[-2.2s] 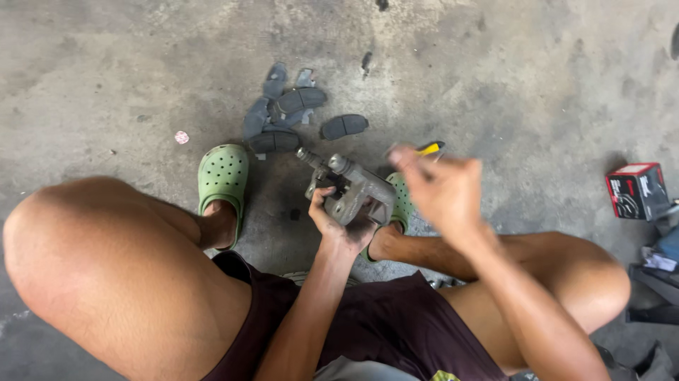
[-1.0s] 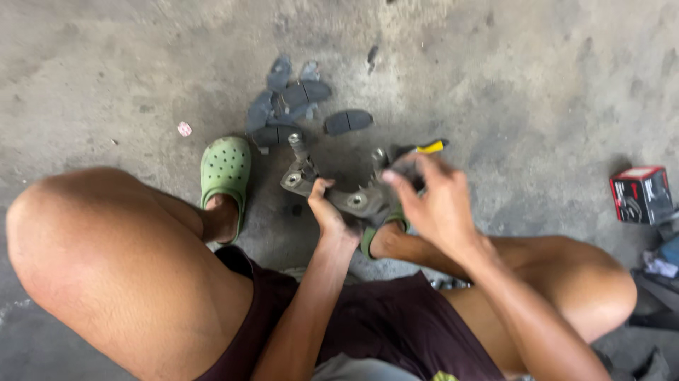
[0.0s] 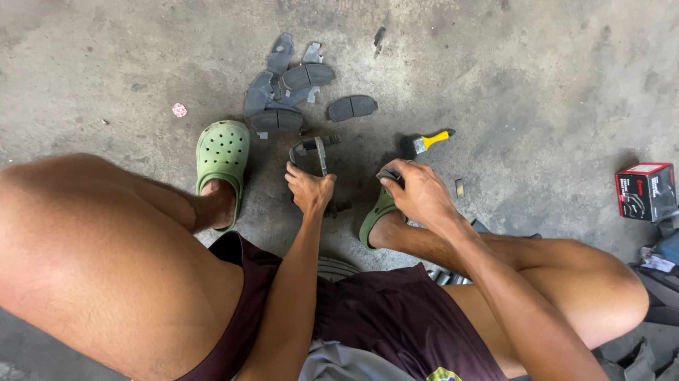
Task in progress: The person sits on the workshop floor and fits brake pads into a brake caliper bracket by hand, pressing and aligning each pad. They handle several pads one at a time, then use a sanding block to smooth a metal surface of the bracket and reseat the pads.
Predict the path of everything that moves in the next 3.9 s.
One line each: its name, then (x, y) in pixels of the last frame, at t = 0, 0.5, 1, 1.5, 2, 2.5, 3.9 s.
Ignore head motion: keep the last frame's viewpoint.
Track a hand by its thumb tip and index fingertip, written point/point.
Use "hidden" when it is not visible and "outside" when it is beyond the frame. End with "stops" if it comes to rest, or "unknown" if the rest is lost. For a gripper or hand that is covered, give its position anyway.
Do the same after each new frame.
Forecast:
metal brake caliper bracket: (317, 169) (315, 172) (319, 174) (317, 176) (318, 173) (316, 174) (341, 166)
small folded piece of sandpaper: (387, 176) (361, 179) (335, 155) (336, 184) (339, 201) (341, 194) (361, 161)
left hand: (336, 173)/(282, 157) (337, 170)/(286, 155) (331, 182)/(295, 155) (321, 187)/(294, 156) (327, 170)/(293, 154) (337, 171)/(291, 160) (336, 155)/(332, 164)
right hand: (384, 181)/(388, 173) (347, 177)/(349, 173) (311, 152)/(323, 151) (315, 182)/(330, 180) (318, 197)/(332, 192) (319, 195)/(332, 190) (336, 159)/(355, 156)

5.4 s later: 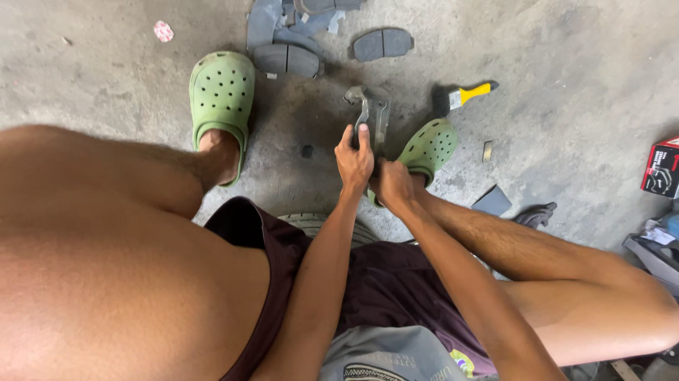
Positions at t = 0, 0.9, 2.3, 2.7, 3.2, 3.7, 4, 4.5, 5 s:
metal brake caliper bracket: (369, 127) (373, 127) (367, 127) (379, 129) (384, 131) (377, 131) (376, 130) (338, 134) (355, 134)
dark gray brake pad: (382, 43) (382, 43) (425, 68) (428, 107) (423, 124) (399, 131) (412, 133) (405, 140) (398, 143)
left hand: (366, 110)/(357, 115) (372, 112)/(370, 129) (348, 105)/(359, 135) (380, 111)/(383, 116) (388, 118)/(385, 118) (378, 115)/(375, 113) (372, 112)/(367, 109) (313, 112)/(313, 106) (343, 116)/(345, 118)
right hand: (362, 169)/(372, 162) (371, 116)/(396, 116) (403, 68)/(416, 70) (435, 107)/(415, 94) (406, 120)/(408, 110) (381, 132)/(392, 120) (392, 133)/(398, 116) (388, 122)/(391, 109) (389, 126)/(393, 110)

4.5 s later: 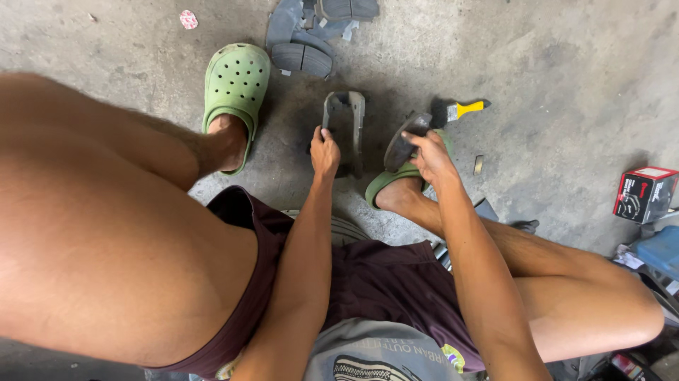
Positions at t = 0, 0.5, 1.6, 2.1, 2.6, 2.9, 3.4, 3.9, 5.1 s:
metal brake caliper bracket: (344, 131) (360, 132) (374, 131) (387, 130) (392, 129) (394, 127) (392, 140) (393, 138) (400, 134)
dark gray brake pad: (406, 142) (399, 144) (388, 134) (433, 137) (438, 130) (433, 128) (416, 125) (389, 131) (401, 138)
left hand: (323, 106)/(321, 104) (351, 112)/(351, 116) (380, 118)/(376, 104) (404, 120)/(395, 115) (412, 125)/(411, 119) (417, 141)/(418, 124) (404, 103)/(410, 111) (404, 127)/(394, 115) (419, 132)/(408, 122)
right hand: (393, 120)/(396, 110) (394, 124)/(398, 111) (375, 122)/(378, 113) (448, 131)/(450, 117) (457, 113)/(458, 103) (454, 121)/(459, 105) (431, 132)/(428, 107) (414, 126)/(418, 121) (403, 127)/(403, 123)

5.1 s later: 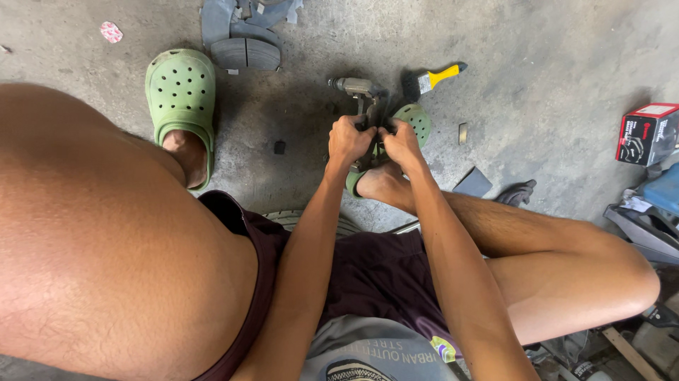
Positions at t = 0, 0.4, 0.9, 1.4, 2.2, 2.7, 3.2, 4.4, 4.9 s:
dark gray brake pad: (368, 125) (373, 118) (372, 117) (370, 120) (372, 119) (373, 116) (374, 117) (358, 119) (358, 114)
left hand: (385, 117)/(373, 106) (388, 113)/(375, 101) (388, 110)/(373, 99) (380, 112)/(366, 102) (395, 101)/(389, 109) (395, 100)/(391, 101) (392, 114)/(388, 97) (372, 115)/(359, 99) (372, 112)/(359, 93)
right hand: (368, 113)/(369, 108) (369, 113)/(372, 106) (367, 116)/(374, 102) (369, 115)/(365, 111) (376, 105)/(365, 109) (374, 104)/(364, 109) (371, 107)/(361, 111) (368, 109)/(368, 120) (351, 112)/(357, 113)

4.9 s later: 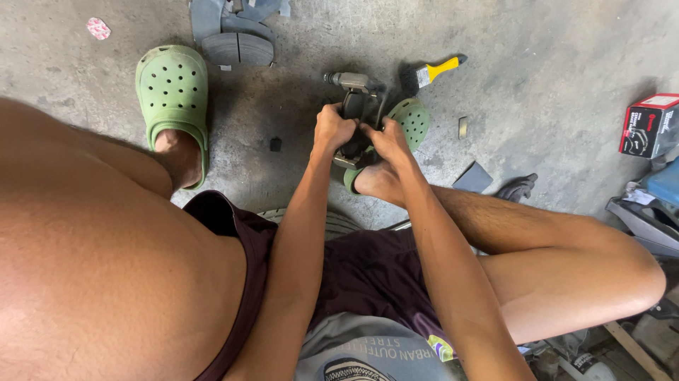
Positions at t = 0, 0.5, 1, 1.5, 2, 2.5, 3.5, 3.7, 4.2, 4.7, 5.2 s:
metal brake caliper bracket: (362, 119) (362, 118) (362, 117) (362, 117) (362, 117) (362, 119) (363, 117) (363, 121) (362, 127) (364, 126) (333, 112)
dark gray brake pad: (353, 111) (354, 113) (354, 110) (354, 110) (355, 111) (354, 111) (353, 111) (357, 119) (303, 109) (275, 99) (275, 99)
left hand: (368, 109)/(355, 89) (371, 105)/(352, 89) (367, 103)/(351, 88) (370, 100)/(349, 83) (370, 97)/(353, 82) (369, 99)/(358, 83) (369, 103)/(358, 89) (367, 112)/(346, 92) (298, 81)/(276, 73) (254, 75)/(228, 64) (314, 76)/(342, 84)
right hand: (346, 110)/(353, 110) (347, 109)/(353, 108) (347, 110)/(349, 107) (347, 112)/(346, 107) (346, 115)/(346, 107) (346, 117)/(345, 110) (352, 84)/(354, 95) (386, 64)/(370, 87) (376, 94)/(378, 95) (378, 92)/(372, 104) (329, 84)/(340, 94)

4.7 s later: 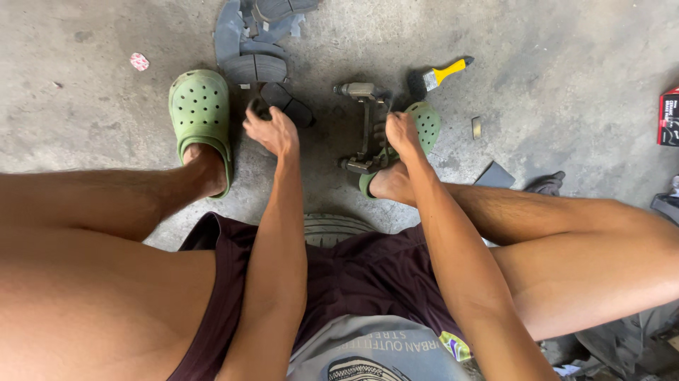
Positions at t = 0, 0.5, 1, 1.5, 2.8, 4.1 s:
metal brake caliper bracket: (370, 127) (337, 112) (316, 111) (355, 111) (318, 128) (319, 131)
small folded piece of sandpaper: hidden hidden (378, 63) hidden (412, 76) (412, 76)
small metal pad clip: (476, 127) (476, 127) (476, 127) (476, 127) (498, 125) (465, 28)
left hand: (267, 86)/(245, 79) (317, 81)/(346, 88) (265, 70)/(340, 47) (306, 97)/(380, 85) (262, 112)/(332, 101) (276, 113)/(337, 98)
right hand: (381, 93)/(377, 106) (330, 86)/(343, 96) (361, 53)/(354, 47) (380, 94)/(410, 69) (471, 114)/(503, 110) (468, 14)/outside

